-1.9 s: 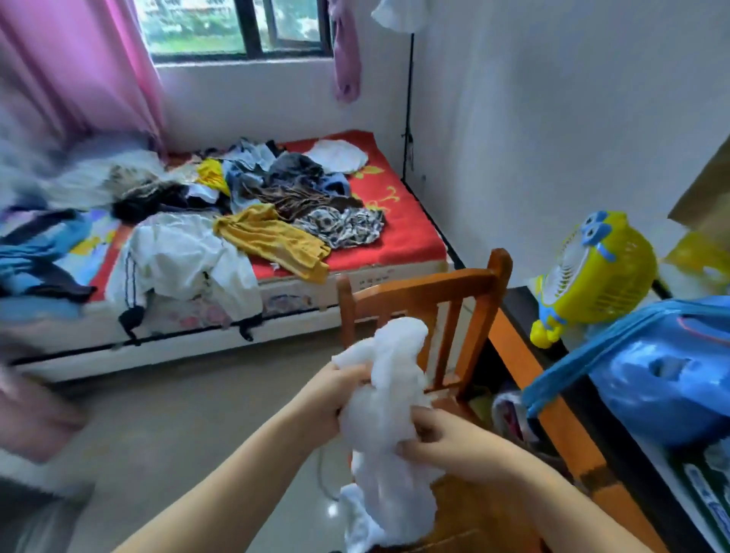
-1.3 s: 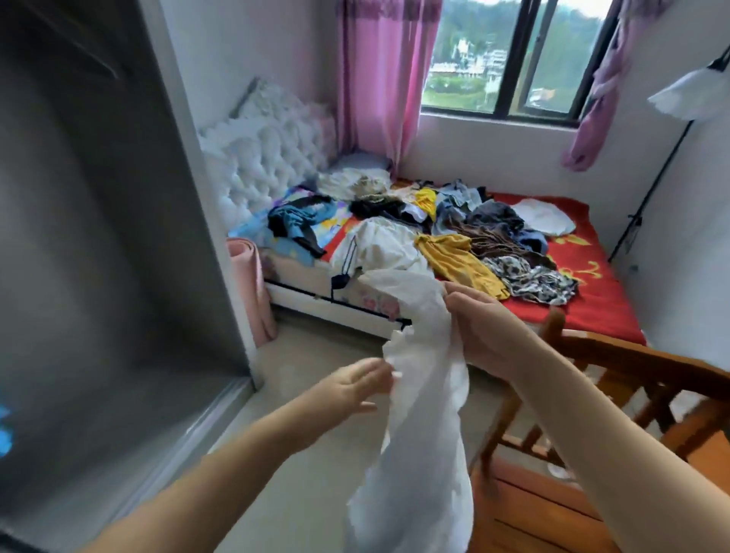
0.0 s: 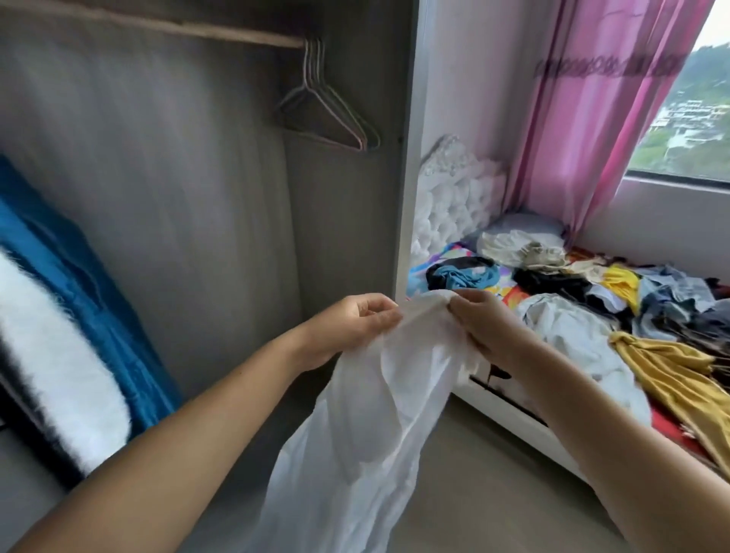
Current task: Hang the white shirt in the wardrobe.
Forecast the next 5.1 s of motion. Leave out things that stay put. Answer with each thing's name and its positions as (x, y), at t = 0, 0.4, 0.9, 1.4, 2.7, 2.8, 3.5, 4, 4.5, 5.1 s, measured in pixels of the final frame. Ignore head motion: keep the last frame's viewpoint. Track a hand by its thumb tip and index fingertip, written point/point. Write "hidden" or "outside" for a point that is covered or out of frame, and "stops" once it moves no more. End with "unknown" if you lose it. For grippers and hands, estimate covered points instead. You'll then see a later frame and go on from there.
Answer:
sheer white shirt: (365, 428) (410, 337) (403, 303) (349, 244) (269, 223) (269, 223) (244, 289) (231, 296) (242, 266) (260, 283)
light pink wire hanger: (317, 114) (317, 114) (317, 114) (317, 114) (305, 110) (301, 99) (308, 237) (288, 267) (287, 244) (285, 240)
left hand: (402, 310)/(406, 322) (357, 263)/(356, 276) (372, 278)/(380, 276) (348, 255)/(340, 235) (273, 168)/(262, 175) (269, 168)/(255, 174) (223, 201)/(213, 215) (269, 231)/(270, 238) (271, 198)/(246, 207) (269, 198)/(244, 209)
right hand: (446, 303)/(430, 310) (427, 237)/(432, 249) (376, 204)/(380, 224) (344, 156)/(342, 176) (333, 109)/(330, 102) (328, 105)/(326, 97) (299, 212)/(291, 222) (276, 234)/(267, 243) (284, 206)/(269, 216) (290, 277)/(292, 282)

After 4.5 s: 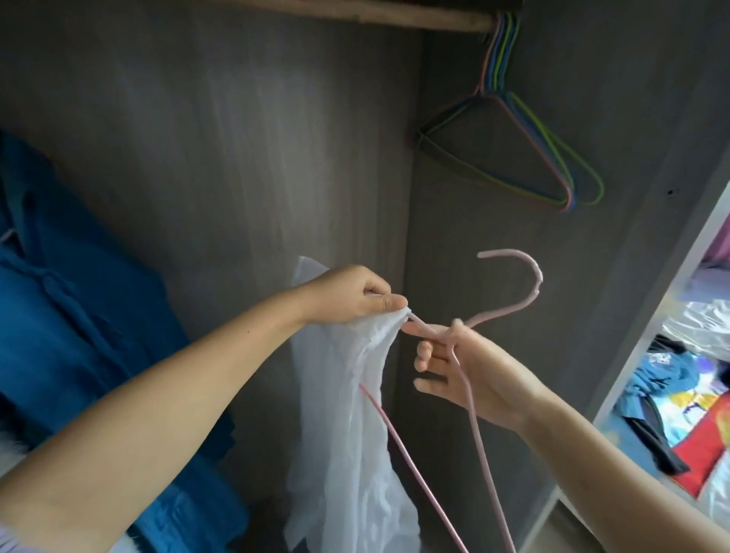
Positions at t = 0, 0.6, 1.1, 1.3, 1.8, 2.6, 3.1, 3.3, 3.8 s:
sheer white shirt: (342, 428) (366, 443) (379, 436) (383, 440) (375, 432) (369, 447) (376, 408) (381, 390) (386, 396)
light pink wire hanger: (428, 393) (427, 389) (374, 322) (372, 320) (362, 312) (381, 326) (358, 289) (357, 263) (330, 270)
left hand: (409, 298)/(362, 304) (410, 308)/(359, 312) (324, 308)/(305, 325) (327, 310)/(310, 332) (321, 308)/(301, 328) (341, 310)/(314, 332) (311, 278)/(280, 300) (296, 265)/(293, 264) (306, 243)/(295, 265)
right hand: (434, 324)/(400, 328) (409, 402)/(413, 418) (507, 369)/(505, 371) (509, 354)/(508, 362) (506, 337)/(503, 342) (443, 347)/(433, 352) (458, 312)/(460, 306) (459, 270)/(482, 292) (434, 285)/(428, 278)

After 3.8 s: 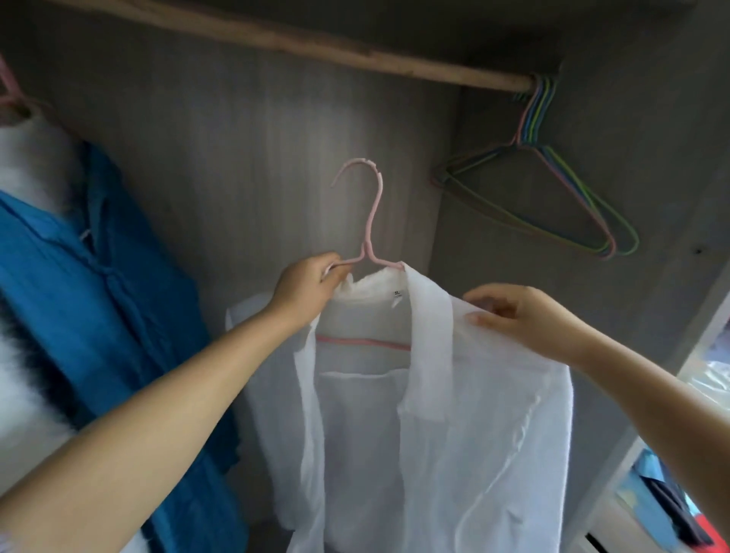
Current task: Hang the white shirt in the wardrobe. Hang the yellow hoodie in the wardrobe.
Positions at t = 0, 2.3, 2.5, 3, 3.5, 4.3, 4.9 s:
sheer white shirt: (411, 422) hidden (180, 354) (103, 351) stops
light pink wire hanger: (367, 294) hidden (29, 107) hidden hidden hidden hidden

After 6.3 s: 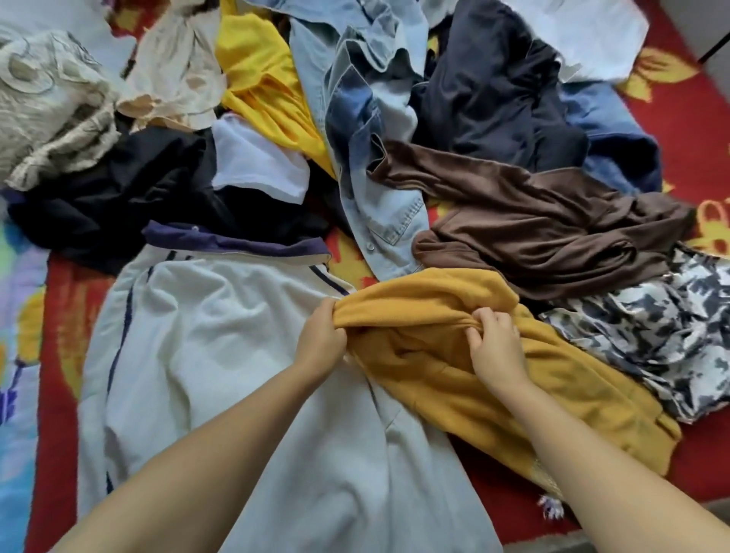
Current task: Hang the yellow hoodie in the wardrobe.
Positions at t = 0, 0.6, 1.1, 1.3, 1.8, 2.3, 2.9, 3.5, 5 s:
yellow hoodie: (485, 359) (676, 470) hidden hidden hidden hidden hidden hidden hidden
left hand: (332, 330)/(346, 314) outside unknown
right hand: (470, 324)/(470, 315) outside unknown

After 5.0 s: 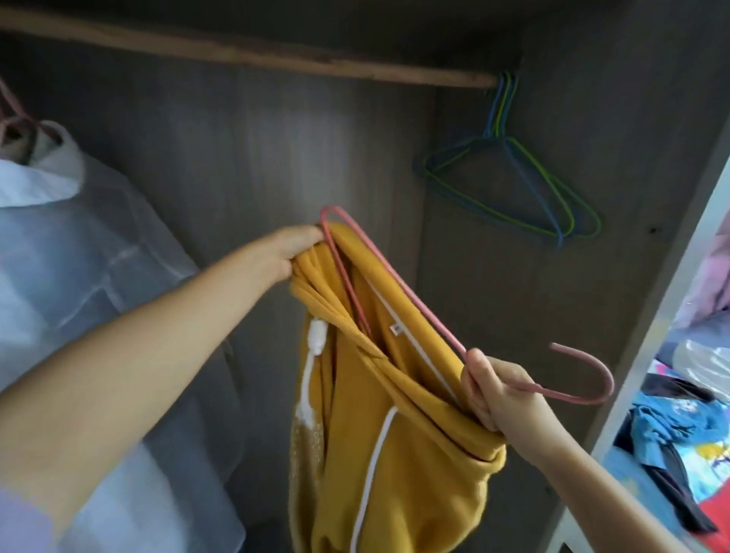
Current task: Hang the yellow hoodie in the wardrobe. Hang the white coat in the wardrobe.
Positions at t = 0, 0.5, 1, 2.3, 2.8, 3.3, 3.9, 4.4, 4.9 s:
yellow hoodie: (394, 433) (448, 478) (476, 508) (76, 308) (105, 319) (105, 299) hidden hidden hidden
coral pink wire hanger: (439, 353) (509, 431) (474, 407) (29, 62) (37, 115) (45, 112) hidden hidden hidden
left hand: (333, 242)/(342, 249) (350, 328)/(351, 340) (388, 364)/(407, 365) (54, 145)/(51, 138) (46, 198)/(21, 122) (319, 247)/(324, 212) outside outside outside
right hand: (466, 351)/(473, 403) (490, 412)/(507, 443) (459, 403)/(476, 427) (15, 88)/(34, 107) (87, 132)/(101, 128) (381, 248)/(373, 216) outside outside outside

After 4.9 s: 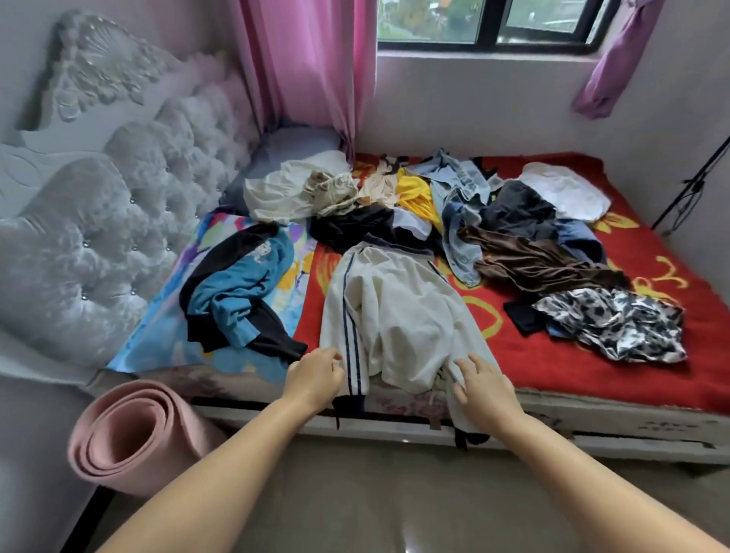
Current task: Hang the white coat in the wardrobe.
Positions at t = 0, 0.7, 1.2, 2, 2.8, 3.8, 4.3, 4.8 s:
white coat with navy collar: (399, 325) (399, 325) (399, 325) (411, 320) (451, 279) outside outside hidden
left hand: (334, 358)/(341, 354) (356, 264)/(360, 266) (365, 255)/(357, 246) (393, 259)/(395, 256) (424, 200)/(425, 205) outside outside unknown
right hand: (456, 378)/(452, 363) (433, 279)/(433, 272) (421, 256)/(423, 241) (409, 230)/(396, 239) (488, 193)/(470, 195) (401, 463)/(383, 503) unknown

